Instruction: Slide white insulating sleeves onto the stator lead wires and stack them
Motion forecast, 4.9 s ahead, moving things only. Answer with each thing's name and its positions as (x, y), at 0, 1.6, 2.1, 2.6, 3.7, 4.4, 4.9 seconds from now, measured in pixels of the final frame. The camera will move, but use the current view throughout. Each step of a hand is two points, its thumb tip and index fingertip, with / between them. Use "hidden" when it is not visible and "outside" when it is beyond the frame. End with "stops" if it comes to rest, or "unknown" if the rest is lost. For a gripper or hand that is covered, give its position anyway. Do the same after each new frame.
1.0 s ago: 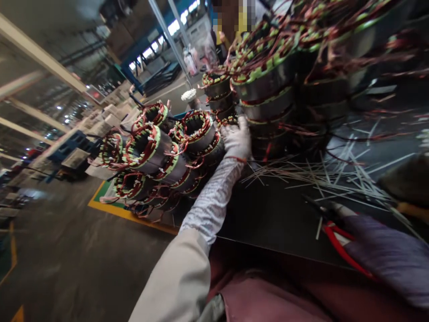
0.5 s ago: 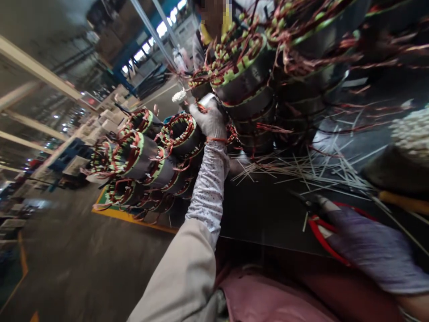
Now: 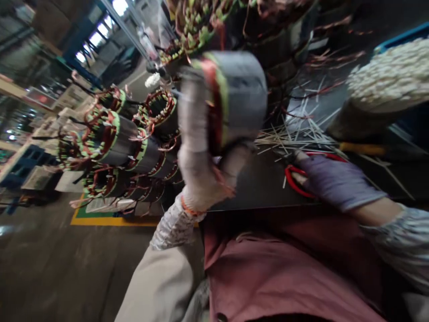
thin white plastic tie: hidden hidden hidden (287, 184) (260, 172) (270, 184) (281, 187)
right hand: (295, 171)/(296, 157) (428, 109)/outside unknown

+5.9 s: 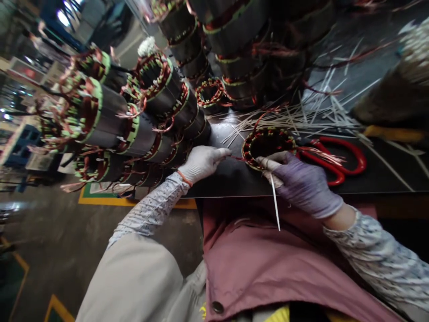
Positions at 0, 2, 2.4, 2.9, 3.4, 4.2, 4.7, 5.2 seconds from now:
thin white plastic tie: hidden hidden (283, 190) (271, 164) (274, 169) (277, 171) (278, 169) (350, 135)
left hand: (219, 156)/(227, 152) (264, 165)/(276, 160) (257, 164)/(266, 154) (262, 162)/(271, 142) (268, 161)/(275, 161) (266, 162)/(276, 161) (263, 163)/(277, 161) (242, 165)/(247, 156)

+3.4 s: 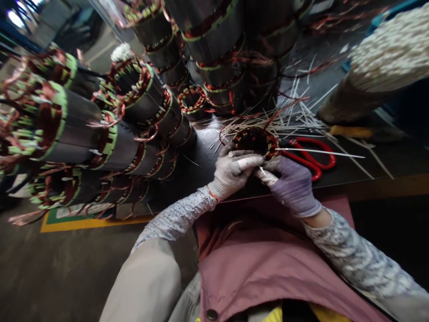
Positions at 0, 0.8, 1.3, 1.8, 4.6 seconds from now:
thin white plastic tie: (262, 171) (264, 173) (265, 173) (328, 137) (328, 137)
left hand: (257, 164)/(264, 164) (255, 165)/(264, 163) (252, 166)/(265, 163) (233, 170)/(237, 161) (253, 171)/(258, 158)
right hand: (257, 174)/(261, 178) (255, 167)/(259, 167) (285, 134)/(277, 166) (257, 170)/(257, 150) unknown

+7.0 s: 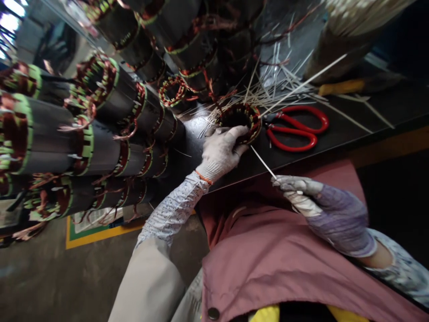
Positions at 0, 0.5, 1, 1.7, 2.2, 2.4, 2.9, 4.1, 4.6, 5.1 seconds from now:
thin white plastic tie: (265, 165) (258, 159) (269, 172) (268, 163) (271, 172) (269, 166) (266, 158) (249, 147) (253, 143) (256, 142)
left hand: (243, 145)/(245, 130) (243, 144)/(244, 132) (247, 142)/(250, 140) (243, 145)/(246, 132) (244, 144)/(246, 134) (241, 144)/(245, 134) (238, 136)/(239, 122) (243, 133)/(248, 131) (240, 135)/(248, 133) (242, 134)/(247, 127)
right hand: (288, 190)/(278, 179) (284, 178)/(273, 170) (291, 170)/(279, 155) (251, 146)/(260, 155) (244, 140)/(254, 150) (232, 133)/(248, 147) (238, 142)/(246, 143) (247, 151)/(245, 151) (237, 139)/(247, 140) (282, 148)/(274, 151)

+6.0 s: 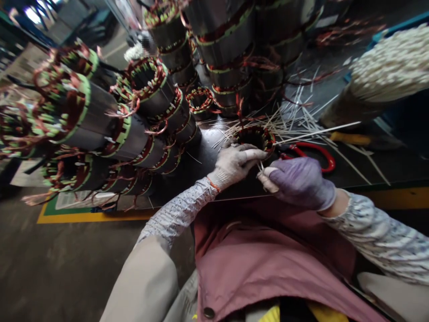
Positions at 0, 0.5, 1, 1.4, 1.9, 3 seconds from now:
copper-wound motor stator: (255, 143) (259, 151) (257, 149) (250, 158) (249, 159) (244, 158)
red-handled scissors: (308, 157) (308, 157) (301, 161) (311, 200) (298, 196) (294, 166)
thin white plastic tie: (261, 167) (268, 173) (284, 184) (284, 184) hidden hidden
left hand: (259, 158)/(266, 155) (258, 164)/(265, 156) (254, 176)/(258, 156) (249, 183)/(253, 167) (249, 182)/(253, 167) (260, 170)/(269, 155)
right hand: (260, 174)/(271, 178) (274, 151)/(276, 175) (299, 160)/(302, 148) (306, 197)/(294, 179) (293, 190)/(285, 175) (290, 160)/(280, 145)

